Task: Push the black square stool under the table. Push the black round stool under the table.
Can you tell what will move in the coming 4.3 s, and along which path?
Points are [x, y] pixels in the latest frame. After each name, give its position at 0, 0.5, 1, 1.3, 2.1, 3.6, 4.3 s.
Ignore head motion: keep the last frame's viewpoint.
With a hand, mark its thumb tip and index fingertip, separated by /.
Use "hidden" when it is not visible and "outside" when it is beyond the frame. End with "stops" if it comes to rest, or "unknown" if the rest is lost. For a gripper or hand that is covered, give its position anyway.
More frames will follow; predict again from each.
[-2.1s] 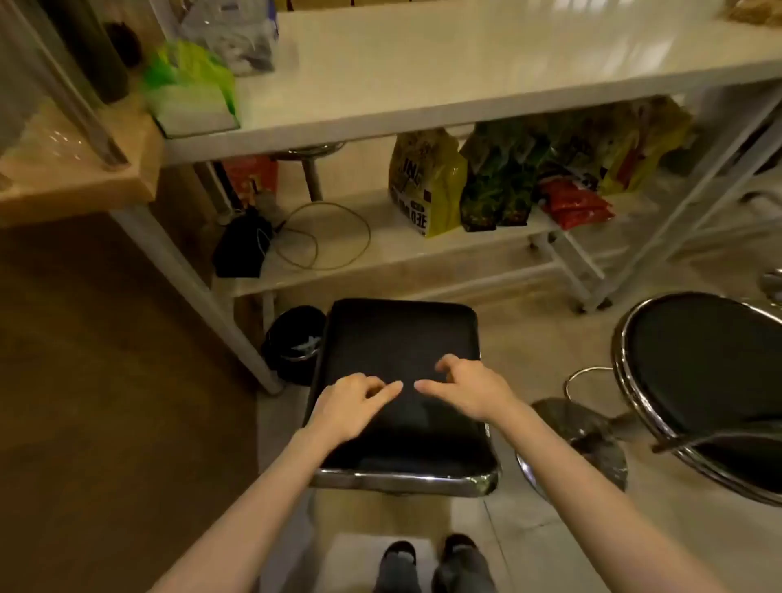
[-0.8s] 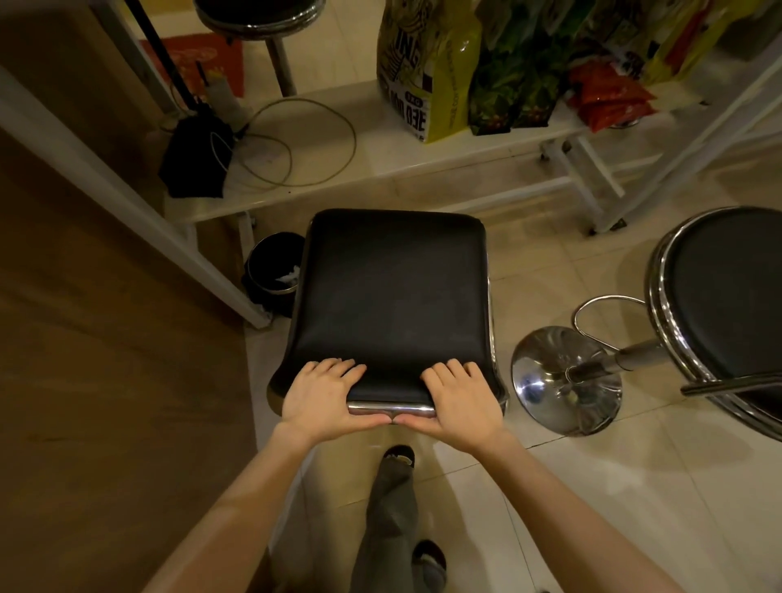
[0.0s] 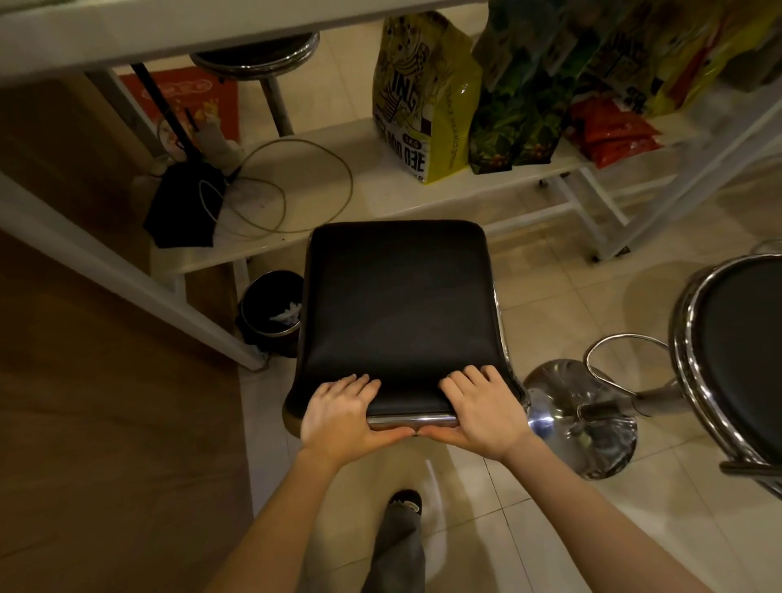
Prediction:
black square stool: [401, 320] [403, 317] [404, 313] [407, 310] [434, 286] stops
black round stool with chrome backrest: [739, 361] [739, 361] [739, 361] [739, 361] [739, 361] [713, 357] [691, 320]
left hand: [412, 412]/[375, 406] [437, 402]/[393, 404] [466, 399]/[419, 363] [468, 400]/[418, 367] outside outside outside
right hand: [420, 415]/[446, 389] [441, 406]/[462, 376] [468, 391]/[486, 357] [475, 393]/[482, 349] outside outside outside

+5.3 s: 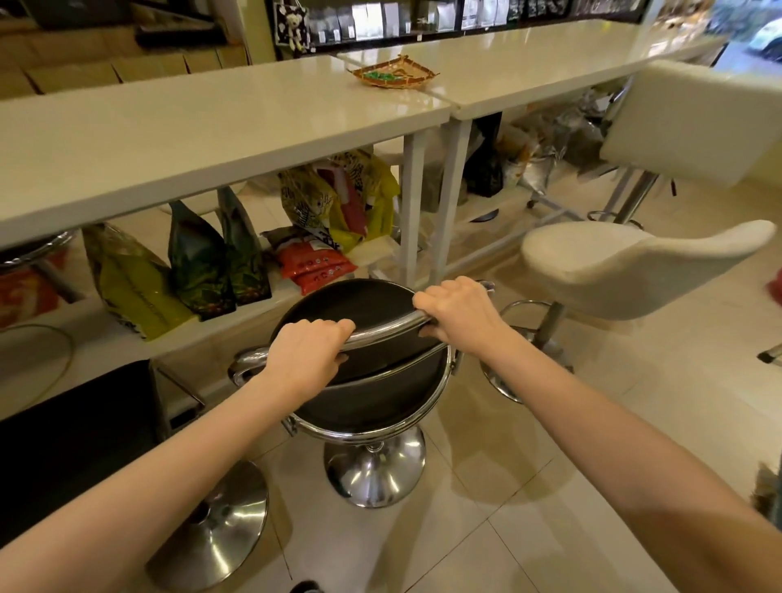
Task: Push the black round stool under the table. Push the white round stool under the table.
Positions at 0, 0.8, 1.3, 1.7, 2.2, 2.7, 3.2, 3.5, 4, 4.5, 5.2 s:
black round stool with chrome backrest: [364, 361] [363, 339] [359, 339] [353, 335] [342, 318] [334, 305] [336, 307] [335, 307] [296, 301] stops
white round stool: [623, 269] [623, 269] [623, 269] [623, 269] [623, 269] [623, 269] [623, 269] [623, 269] [623, 269] [623, 269] [643, 247]
left hand: [349, 342]/[350, 323] [360, 310]/[361, 287] [357, 309]/[354, 284] [347, 315]/[344, 302] [327, 276]/[326, 265] [312, 253]/[309, 243] [320, 256]/[319, 243] [333, 262]/[321, 238] [526, 225]/[522, 163] [719, 261]/[714, 203] [709, 272]/[685, 244]
right hand: [430, 341]/[429, 311] [426, 305]/[424, 277] [432, 301]/[427, 274] [428, 291]/[422, 262] [405, 265]/[399, 235] [388, 255]/[378, 226] [386, 236]/[374, 214] [387, 244]/[370, 198] [544, 219]/[554, 165] [747, 262]/[758, 208] [728, 274]/[707, 245]

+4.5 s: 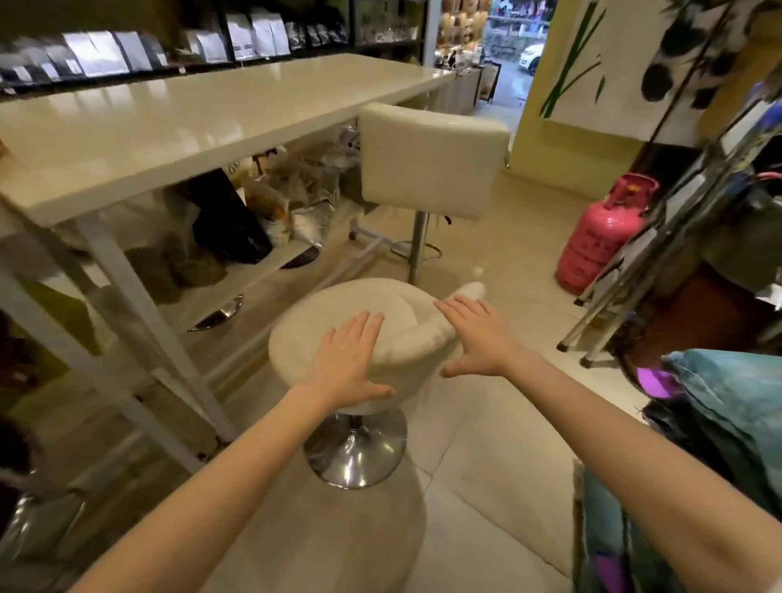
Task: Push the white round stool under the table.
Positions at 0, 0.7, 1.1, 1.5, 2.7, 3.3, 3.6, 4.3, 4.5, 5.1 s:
white round stool: [373, 340] [384, 320] [394, 319] [397, 318] [348, 281] [313, 263] [306, 262] [314, 258] [315, 258] [364, 231]
left hand: [397, 388]/[380, 307] [422, 369]/[399, 331] [433, 373]/[404, 349] [424, 372]/[409, 345] [358, 328]/[352, 303] [319, 303]/[315, 277] [313, 296]/[308, 273] [344, 284]/[336, 266] [346, 282]/[336, 264] [381, 214]/[334, 222]
right hand: [438, 368]/[437, 295] [448, 358]/[428, 321] [458, 353]/[432, 321] [467, 341]/[440, 319] [408, 299]/[388, 283] [368, 276]/[347, 262] [361, 273]/[341, 258] [376, 257]/[353, 245] [380, 258]/[356, 246] [379, 234]/[357, 204]

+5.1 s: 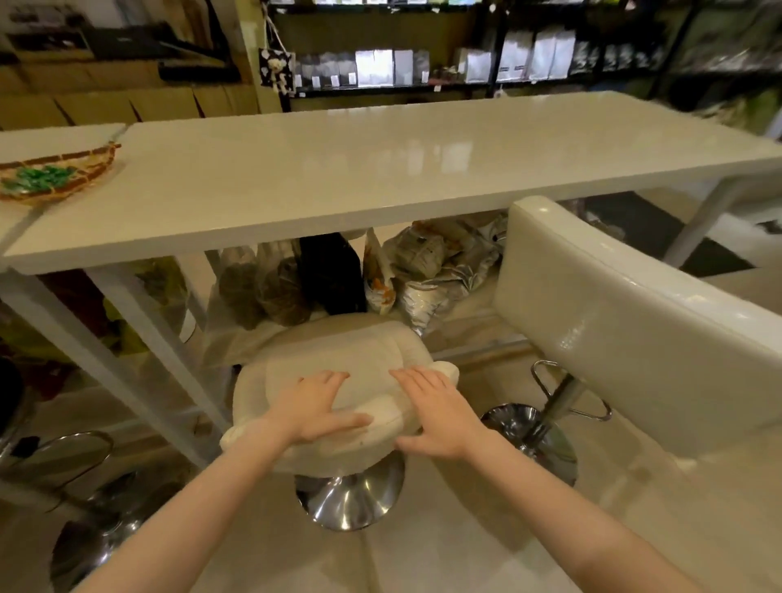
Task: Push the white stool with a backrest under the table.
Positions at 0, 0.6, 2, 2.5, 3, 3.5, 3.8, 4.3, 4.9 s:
white stool with tall backrest and armrests: [641, 324] [614, 321] [632, 334] [655, 344] [674, 351] [694, 346] [704, 343] [709, 342] [500, 332]
left hand: [377, 427]/[349, 371] [653, 266]/[643, 231] [729, 281]/[673, 280] outside/[737, 311] outside outside outside outside outside
right hand: [391, 435]/[392, 364] [700, 321]/[736, 282] outside outside outside outside outside outside outside

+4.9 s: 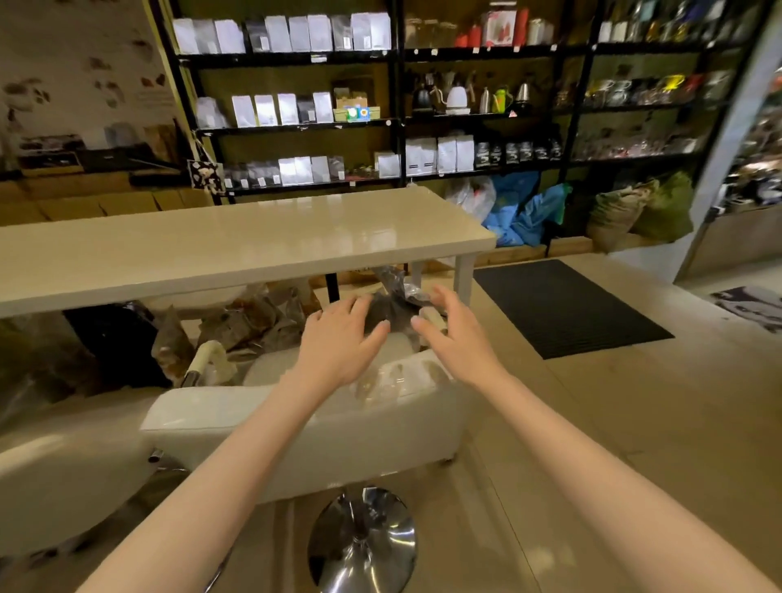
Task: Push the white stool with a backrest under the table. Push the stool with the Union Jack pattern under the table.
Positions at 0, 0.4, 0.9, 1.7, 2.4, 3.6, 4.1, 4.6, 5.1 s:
left hand: [386, 315]/[371, 286] [537, 258]/[515, 223] [618, 198]/[590, 176] [531, 164]/[520, 161] [441, 162]/[438, 169] [357, 189]/[352, 195] [344, 205]/[348, 215] [341, 202]/[351, 212] [334, 209]/[346, 213]
right hand: [412, 313]/[430, 277] [576, 254]/[602, 225] [643, 205]/[656, 186] [542, 170]/[540, 168] [450, 162]/[450, 170] [352, 185]/[354, 188] [341, 204]/[339, 211] [339, 208]/[337, 214] [331, 203]/[329, 215]

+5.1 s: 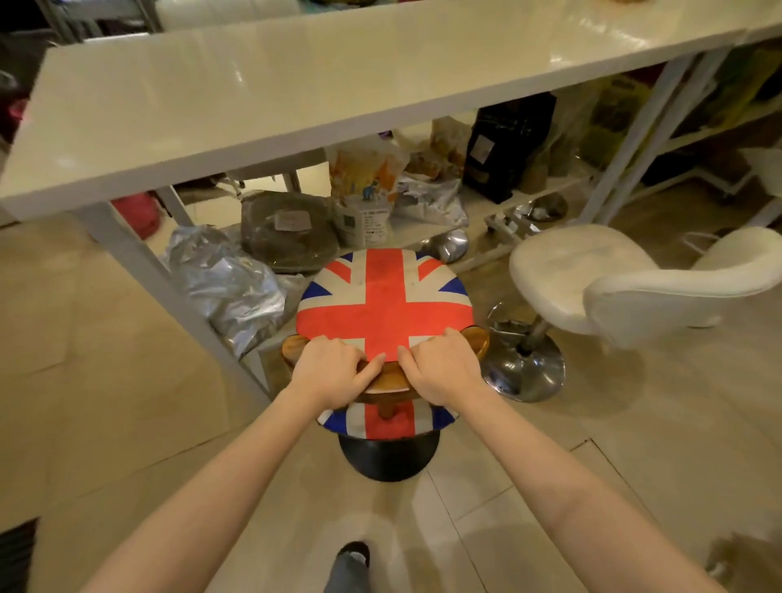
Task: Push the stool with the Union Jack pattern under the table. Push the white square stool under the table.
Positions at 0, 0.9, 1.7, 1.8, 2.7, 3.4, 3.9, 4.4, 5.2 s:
Union Jack pattern stool: [385, 333] [369, 266] [371, 252] [372, 254] stops
white square stool with curved low back: [617, 281] [617, 281] [617, 281] [617, 281] [617, 281] [617, 281] [617, 281] [652, 263] [654, 262]
left hand: [387, 351]/[352, 380] [365, 252]/[338, 283] [387, 239]/[367, 266] [392, 238]/[374, 265] [397, 237]/[381, 262] [569, 189]/[551, 182] [747, 239]/[720, 230] [749, 261]/[700, 264] [761, 260]/[701, 282]
right hand: [397, 342]/[410, 361] [377, 250]/[393, 275] [399, 227]/[413, 250] [402, 225]/[420, 246] [408, 228]/[413, 245] [584, 201]/[582, 199] [777, 244]/[763, 242] [756, 250]/[726, 259] [781, 253]/[726, 261]

